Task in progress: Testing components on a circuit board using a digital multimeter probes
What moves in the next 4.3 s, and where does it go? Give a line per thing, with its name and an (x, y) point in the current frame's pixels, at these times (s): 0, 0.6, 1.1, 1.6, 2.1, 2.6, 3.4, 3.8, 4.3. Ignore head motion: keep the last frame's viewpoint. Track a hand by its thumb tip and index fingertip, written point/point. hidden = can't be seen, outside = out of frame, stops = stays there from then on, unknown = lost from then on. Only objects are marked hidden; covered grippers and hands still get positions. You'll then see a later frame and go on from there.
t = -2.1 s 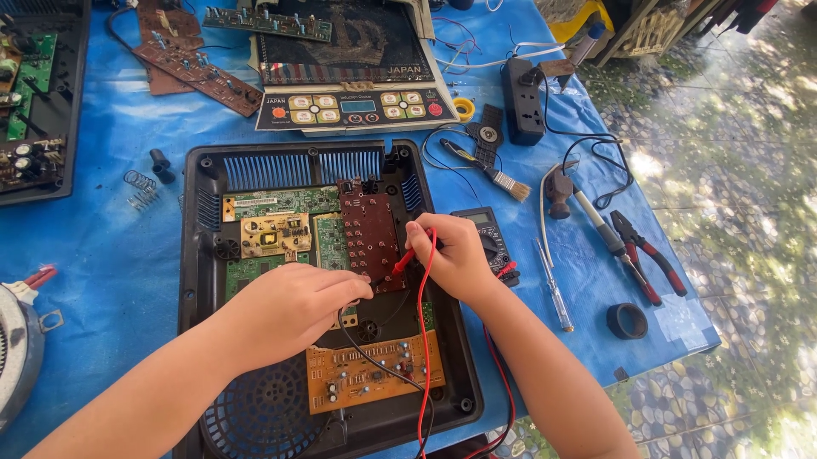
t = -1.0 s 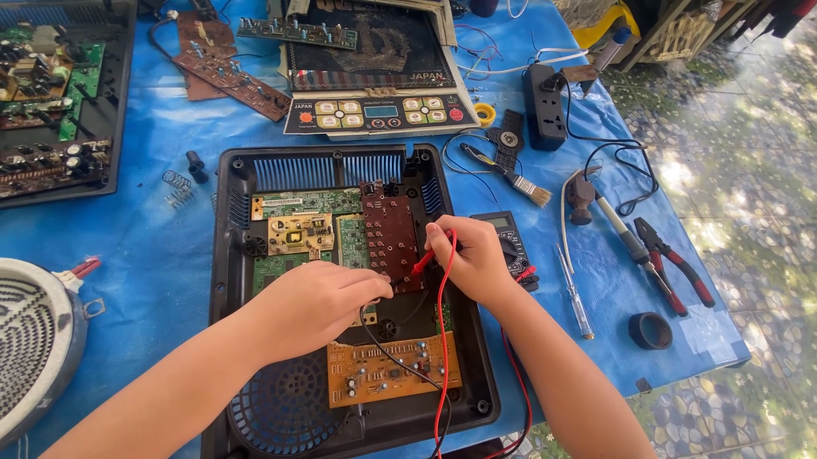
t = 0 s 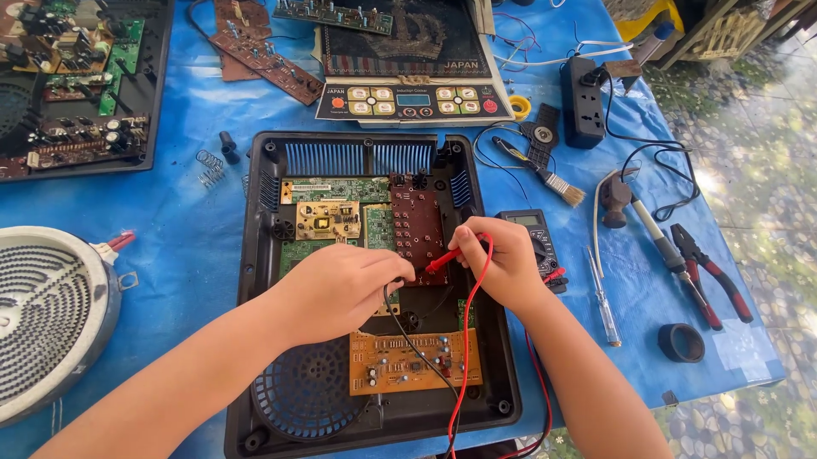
right hand: (460, 224)/(450, 252) (447, 225)/(438, 247) (447, 226)/(439, 246) (449, 228)/(442, 250) (445, 236)/(438, 253) (444, 235)/(439, 253) (446, 235)/(440, 253) (446, 233)/(441, 253) (444, 243)/(439, 251)

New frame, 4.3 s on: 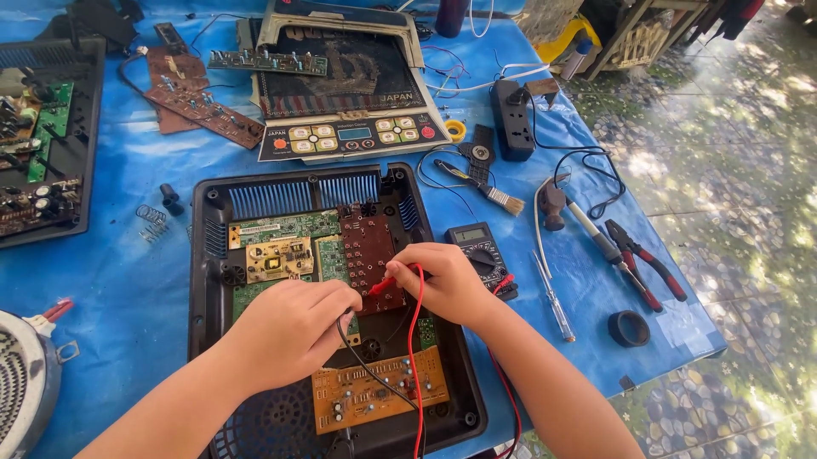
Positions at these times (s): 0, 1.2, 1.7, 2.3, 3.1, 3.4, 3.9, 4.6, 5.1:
black multimeter probe: (349, 310) (348, 309) (326, 280) (328, 287) stops
left hand: (346, 318)/(358, 313) (347, 317)/(355, 312) (320, 286)/(331, 288) (326, 290)/(335, 293) (328, 293)/(339, 293) (329, 293)/(339, 293) (328, 294)/(339, 291) stops

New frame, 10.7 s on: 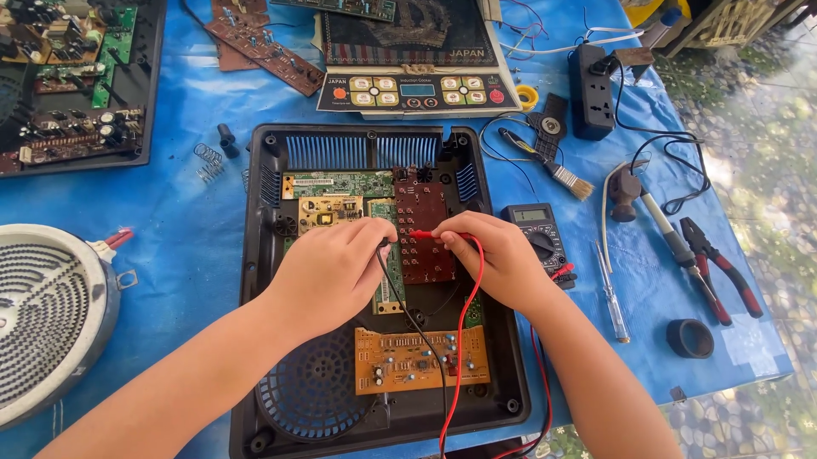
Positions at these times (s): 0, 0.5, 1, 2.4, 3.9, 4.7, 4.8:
black multimeter probe: (386, 241) (386, 240) (387, 243) (396, 255) (398, 260) stops
left hand: (379, 249)/(392, 233) (379, 249)/(393, 237) (380, 250)/(393, 238) (382, 258)/(406, 247) (383, 266)/(407, 254) stops

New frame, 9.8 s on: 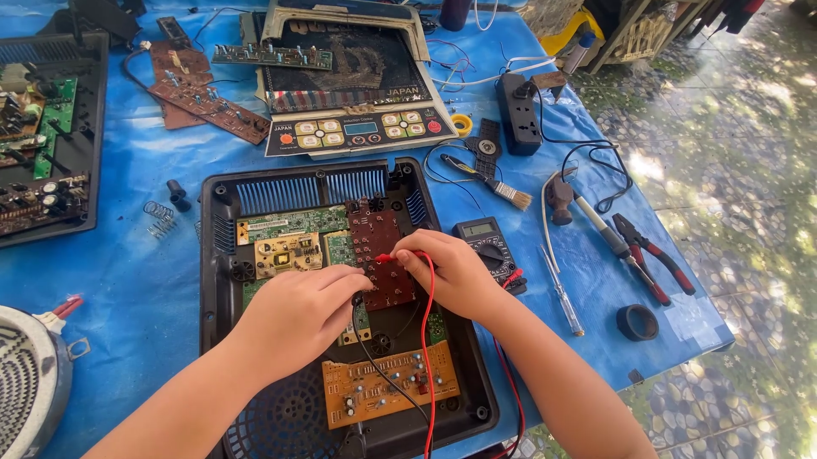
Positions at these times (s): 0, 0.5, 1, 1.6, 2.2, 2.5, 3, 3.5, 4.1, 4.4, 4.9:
black multimeter probe: (359, 297) (359, 297) (358, 296) (356, 294) (355, 276) (352, 280) (348, 282) (346, 278) (350, 280) stops
left hand: (348, 301)/(369, 286) (349, 301)/(368, 286) (350, 299)/(365, 291) (348, 297)/(364, 287) (346, 284)/(366, 272) (344, 283)/(364, 273) (344, 282)/(360, 272) (339, 282)/(350, 270) (344, 287)/(353, 276) stops
right hand: (400, 256)/(396, 256) (400, 255)/(394, 256) (401, 240)/(390, 253) (407, 234)/(395, 252) (404, 233)/(397, 250) (400, 237)/(395, 247) (396, 242)/(389, 255) (395, 247)/(387, 255) stops

